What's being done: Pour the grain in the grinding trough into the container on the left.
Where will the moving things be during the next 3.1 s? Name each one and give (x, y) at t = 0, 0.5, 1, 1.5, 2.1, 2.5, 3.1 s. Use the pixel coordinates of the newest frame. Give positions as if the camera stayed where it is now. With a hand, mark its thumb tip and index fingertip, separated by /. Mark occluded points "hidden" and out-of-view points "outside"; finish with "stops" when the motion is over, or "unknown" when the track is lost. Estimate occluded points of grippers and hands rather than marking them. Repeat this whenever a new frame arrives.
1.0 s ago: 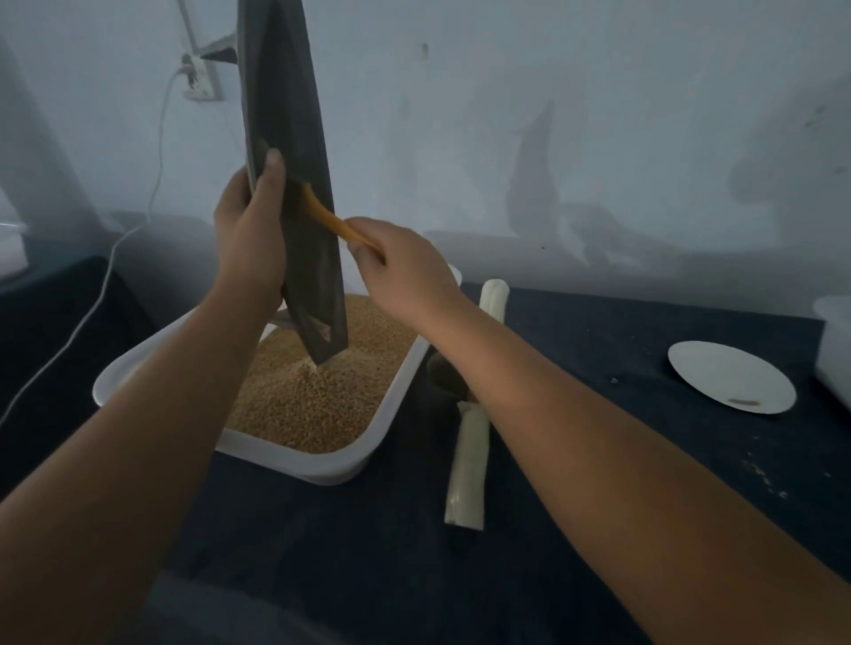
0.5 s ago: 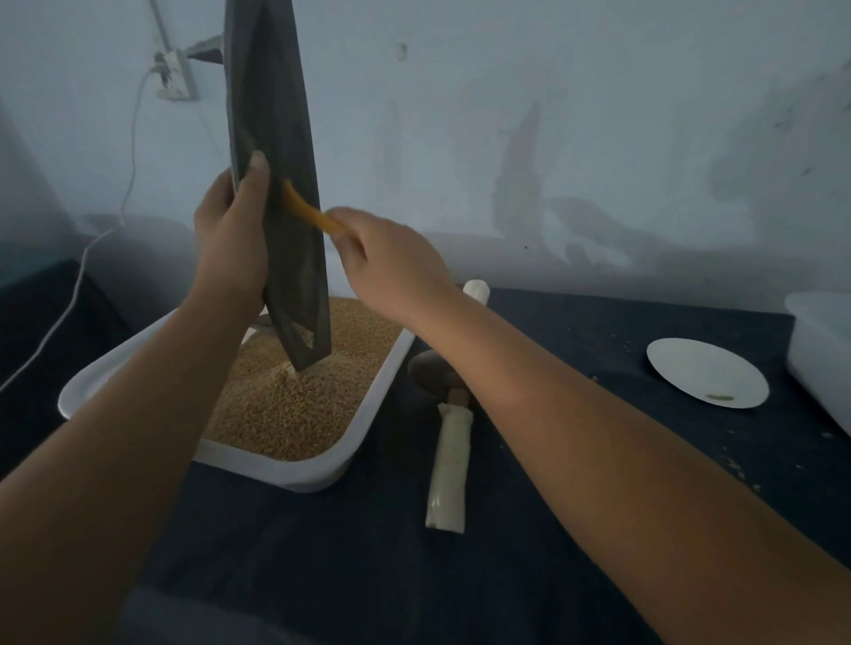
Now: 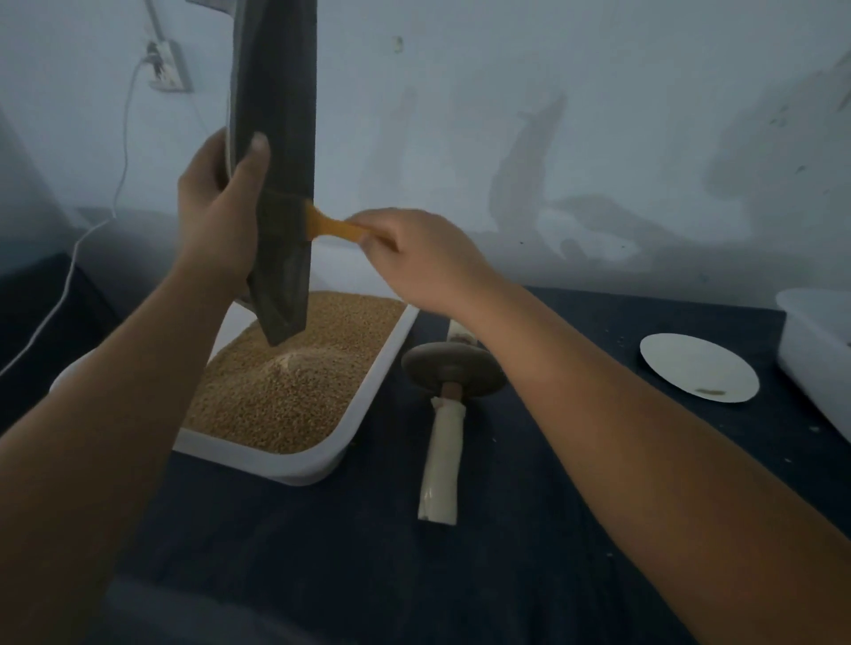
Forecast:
dark boat-shaped grinding trough: (275, 140) (291, 139) (302, 143) (304, 141) (251, 119) (455, 287) (632, 448)
orange-handled brush: (326, 225) (330, 238) (350, 308) (341, 273) (447, 253) (647, 257) (694, 369)
left hand: (259, 133)/(268, 148) (277, 133)/(285, 147) (287, 139)/(288, 143) (292, 140)/(289, 143) (219, 65)/(247, 105) (444, 211)/(489, 248) (607, 388)/(605, 424)
right hand: (367, 234)/(349, 237) (364, 246)/(343, 246) (386, 306)/(371, 314) (390, 280)/(363, 273) (485, 290)/(458, 293) (652, 318)/(627, 311) (671, 445)/(681, 417)

